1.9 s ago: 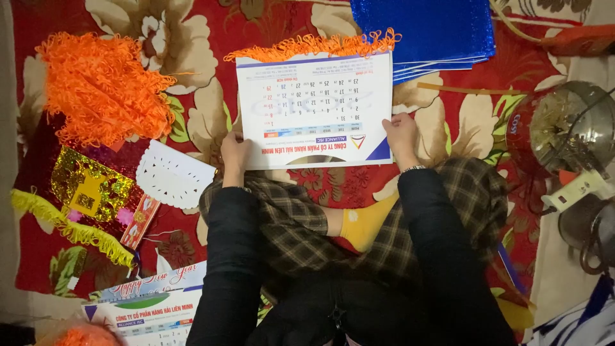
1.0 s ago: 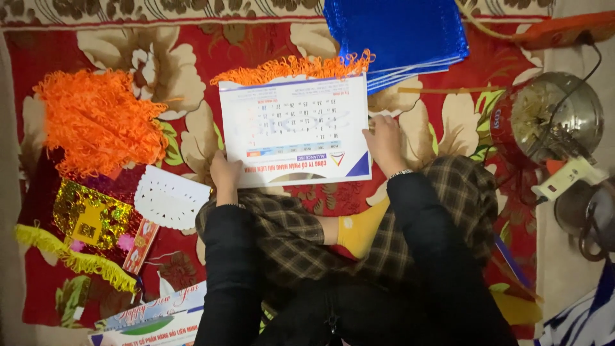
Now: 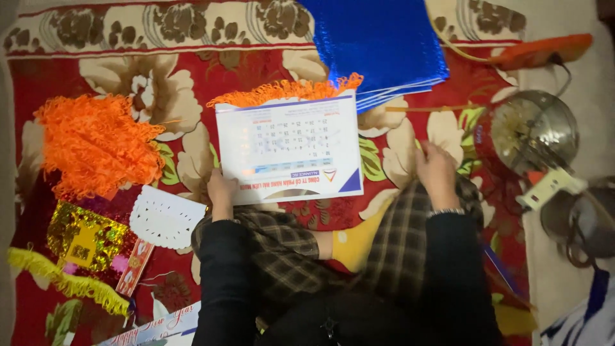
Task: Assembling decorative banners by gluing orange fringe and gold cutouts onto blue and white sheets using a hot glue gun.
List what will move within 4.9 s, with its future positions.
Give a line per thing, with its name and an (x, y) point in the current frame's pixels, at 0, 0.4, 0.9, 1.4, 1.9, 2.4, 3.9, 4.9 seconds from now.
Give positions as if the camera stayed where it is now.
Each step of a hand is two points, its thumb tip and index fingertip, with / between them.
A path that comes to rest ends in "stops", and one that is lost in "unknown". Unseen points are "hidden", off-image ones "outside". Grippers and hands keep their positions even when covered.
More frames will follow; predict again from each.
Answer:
blue banner with calendar backing and orange fringe: (289, 146) (285, 146) (284, 146) (282, 144) (281, 147) stops
hot glue gun: (555, 179) (555, 177) (542, 172) (605, 194) (512, 201) (382, 135) (373, 120) (379, 155)
left hand: (236, 181)/(223, 173) (232, 179)/(218, 171) (220, 178)/(212, 176) (253, 180)/(255, 170) (328, 174)/(330, 166) (329, 168)/(320, 155) (319, 165)/(320, 160) (317, 164)/(319, 160)
right hand: (415, 150)/(421, 146) (538, 190)/(542, 190) (527, 182)/(540, 184) (573, 207)/(594, 214) (481, 205)/(492, 180) (363, 150)/(357, 154) (365, 136)/(368, 137) (374, 177)/(380, 178)

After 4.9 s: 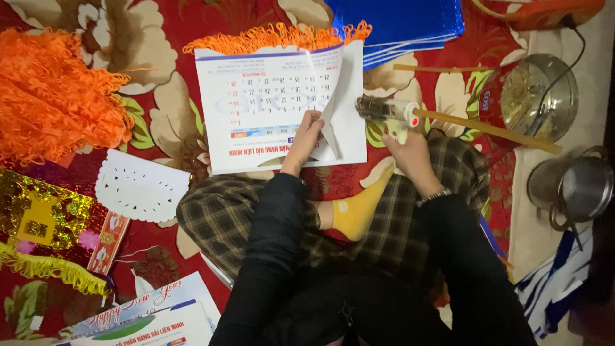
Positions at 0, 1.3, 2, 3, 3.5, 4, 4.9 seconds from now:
blue banner with calendar backing and orange fringe: (281, 106) (279, 102) (281, 104) (284, 99) (277, 98) (199, 56) (256, 75)
hot glue gun: (394, 113) (466, 139) (468, 130) (468, 124) (477, 132) (477, 136) (460, 131)
left hand: (324, 122)/(324, 117) (355, 122)/(351, 99) (360, 84)/(353, 58) (224, 108)/(206, 108) (207, 119)/(200, 108) (226, 118)/(218, 124) (287, 160)/(289, 118)
right hand: (386, 137)/(390, 139) (467, 155)/(443, 146) (472, 149)/(448, 144) (468, 143)/(448, 133) (471, 151)/(451, 139) (473, 154)/(452, 141) (454, 154)/(436, 141)

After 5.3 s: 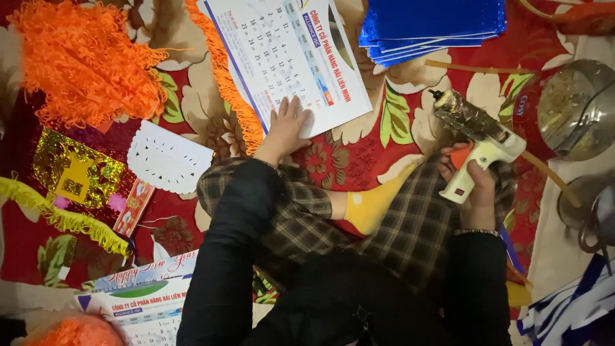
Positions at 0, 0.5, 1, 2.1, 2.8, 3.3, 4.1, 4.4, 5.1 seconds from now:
hot glue gun: (483, 137) (409, 151) (318, 162) (328, 156) (397, 126) (463, 108) (452, 103) stops
left hand: (306, 143)/(308, 113) (291, 115)/(299, 115) (290, 112)/(295, 113) (292, 111)/(295, 113) (298, 121)/(302, 120) (337, 124)/(330, 96) (344, 96)/(362, 76) (352, 81)/(361, 75) (359, 87)/(344, 70)
right hand: (476, 161)/(459, 144) (394, 180)/(403, 162) (324, 181)/(331, 165) (327, 177)/(335, 162) (388, 148)/(393, 151) (443, 120)/(444, 120) (439, 116)/(436, 110) (435, 116)/(432, 108) (433, 119)/(430, 107)

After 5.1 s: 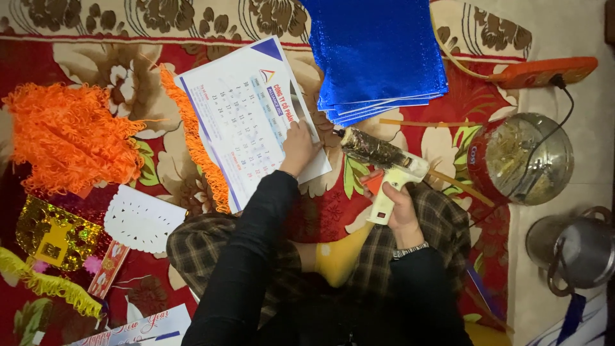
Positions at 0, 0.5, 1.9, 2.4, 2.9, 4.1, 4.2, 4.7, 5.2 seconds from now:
hot glue gun: (392, 163) (389, 161) (347, 145) (327, 104) (313, 53) (351, 137) (353, 143) (399, 158) (464, 159)
left hand: (320, 144)/(305, 130) (315, 144)/(302, 139) (306, 150)/(302, 148) (303, 149)/(300, 148) (301, 148)/(298, 148) (304, 147)/(301, 145) (304, 147)/(301, 144) (309, 131)/(308, 133) (303, 113)/(289, 91)
right hand: (380, 180)/(378, 167) (375, 176)/(374, 169) (353, 166)/(364, 175) (331, 130)/(336, 125) (313, 80)/(321, 95) (353, 163)/(359, 163) (357, 169)/(365, 172) (394, 175)/(393, 172) (462, 174)/(450, 158)

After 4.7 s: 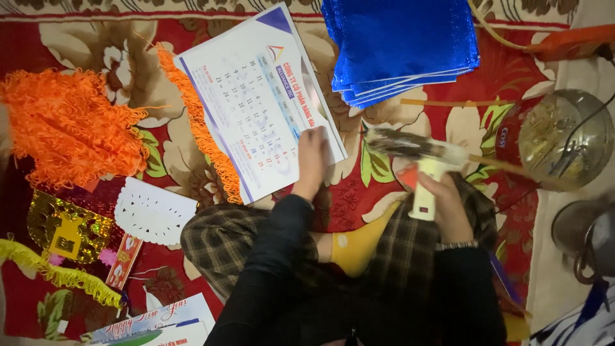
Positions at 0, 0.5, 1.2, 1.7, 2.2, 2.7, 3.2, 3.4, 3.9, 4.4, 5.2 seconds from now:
blue banner with calendar backing and orange fringe: (258, 104) (255, 101) (250, 93) (253, 106) (248, 111) (235, 90) (218, 226) (267, 251) (309, 189) (336, 129) (326, 126)
hot glue gun: (426, 156) (497, 156) (525, 149) (538, 182) (557, 190) (563, 207) (557, 177) (552, 186) stops
left hand: (324, 124)/(322, 125) (315, 101)/(300, 78) (290, 48)/(278, 27) (332, 171)/(325, 136) (304, 163)/(308, 148) (225, 147)/(221, 134) (108, 304)/(118, 303) (163, 298)/(160, 314) (182, 212)/(190, 207) (253, 171)/(250, 165) (252, 117)/(250, 117)
right hand: (418, 173)/(416, 167) (494, 171)/(480, 152) (520, 162)/(510, 147) (547, 180)/(531, 166) (558, 195)/(544, 181) (564, 205)/(546, 197) (553, 186)/(544, 189) (460, 179)/(483, 149) (401, 176)/(411, 159) (415, 150)/(423, 134) (393, 138)/(402, 135)

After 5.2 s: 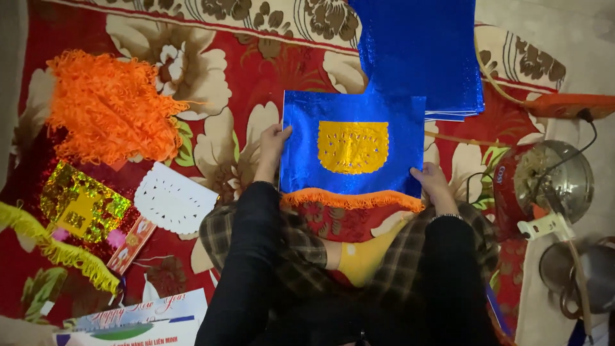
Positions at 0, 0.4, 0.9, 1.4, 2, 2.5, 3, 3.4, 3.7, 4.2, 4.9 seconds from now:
blue banner with calendar backing and orange fringe: (353, 147) (353, 144) (355, 148) (365, 148) (389, 189) (376, 249) (369, 241) (379, 235) (384, 216) (392, 209) (365, 199)
left hand: (291, 128)/(288, 129) (291, 125)/(288, 126) (298, 145)/(293, 139) (279, 167)/(276, 162) (267, 219)/(263, 205) (251, 237)/(241, 237) (237, 242)/(230, 242) (245, 233)/(240, 233) (252, 216)/(249, 214) (257, 206)/(264, 201) (275, 220)/(271, 213)
right hand: (411, 167)/(417, 167) (415, 164)/(417, 168) (416, 169)/(418, 167) (441, 176)/(444, 170) (463, 205)/(470, 198) (494, 217)/(509, 204) (501, 199)/(508, 185) (515, 185)/(518, 179) (522, 172)/(526, 176) (541, 182)/(538, 174) (468, 200)/(475, 205)

